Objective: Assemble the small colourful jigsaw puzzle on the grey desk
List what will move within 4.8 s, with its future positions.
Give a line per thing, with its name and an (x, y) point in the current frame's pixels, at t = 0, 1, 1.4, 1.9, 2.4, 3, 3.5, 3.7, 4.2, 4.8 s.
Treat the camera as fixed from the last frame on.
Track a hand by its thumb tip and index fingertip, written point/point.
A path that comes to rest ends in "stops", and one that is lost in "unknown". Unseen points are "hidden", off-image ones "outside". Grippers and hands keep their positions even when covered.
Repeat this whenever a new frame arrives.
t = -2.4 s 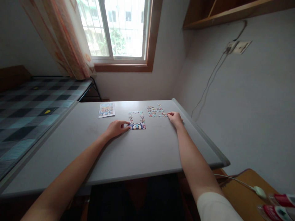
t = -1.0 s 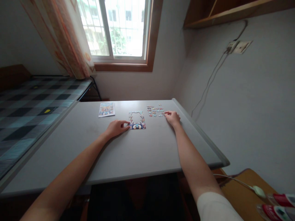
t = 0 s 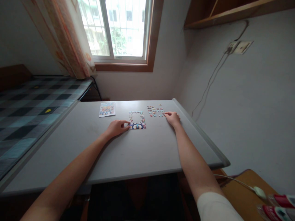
left hand: (130, 126)/(129, 124) (129, 127)/(129, 124) (130, 126)/(129, 124) (132, 128)/(132, 120) (131, 129)/(131, 121) (132, 130)/(132, 121) (132, 130)/(132, 122) (132, 130)/(132, 121) (134, 129)/(133, 117) (134, 131)/(132, 117)
right hand: (166, 115)/(164, 114) (166, 115)/(164, 114) (166, 115)/(164, 114) (166, 115)/(164, 114) (166, 115)/(164, 114) (164, 109)/(163, 107) (164, 110)/(162, 110) stops

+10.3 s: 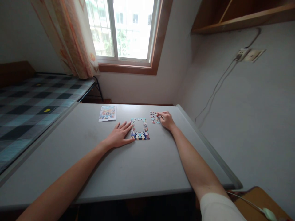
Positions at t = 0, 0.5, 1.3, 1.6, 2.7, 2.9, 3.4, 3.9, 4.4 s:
right hand: (161, 117)/(156, 113) (157, 117)/(152, 115) (156, 119)/(153, 113) (157, 117)/(154, 111) (156, 118)/(154, 112) (157, 117)/(155, 112) (162, 117)/(156, 114) (161, 118)/(157, 119) (160, 119)/(159, 121)

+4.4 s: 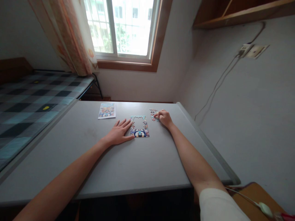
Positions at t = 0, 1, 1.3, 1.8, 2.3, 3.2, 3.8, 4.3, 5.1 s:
right hand: (160, 117)/(159, 119) (150, 117)/(152, 115) (151, 115)/(153, 115) (154, 113)/(156, 114) (155, 113)/(155, 113) (155, 113)/(156, 107) (155, 113)/(155, 115) (155, 113)/(155, 112) (156, 115)/(154, 114)

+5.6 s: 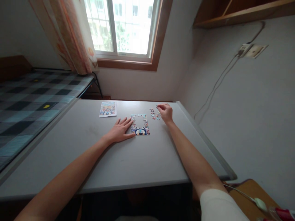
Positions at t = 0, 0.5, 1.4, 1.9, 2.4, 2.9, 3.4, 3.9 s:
small colourful jigsaw piece: (157, 107) (141, 119) (139, 125) stops
right hand: (158, 106)/(156, 105) (141, 121)/(140, 121) (140, 126)/(137, 126) (139, 126)/(138, 125) (142, 125)/(137, 123) (148, 121)/(143, 121) (149, 124)/(147, 126) (149, 124)/(147, 126)

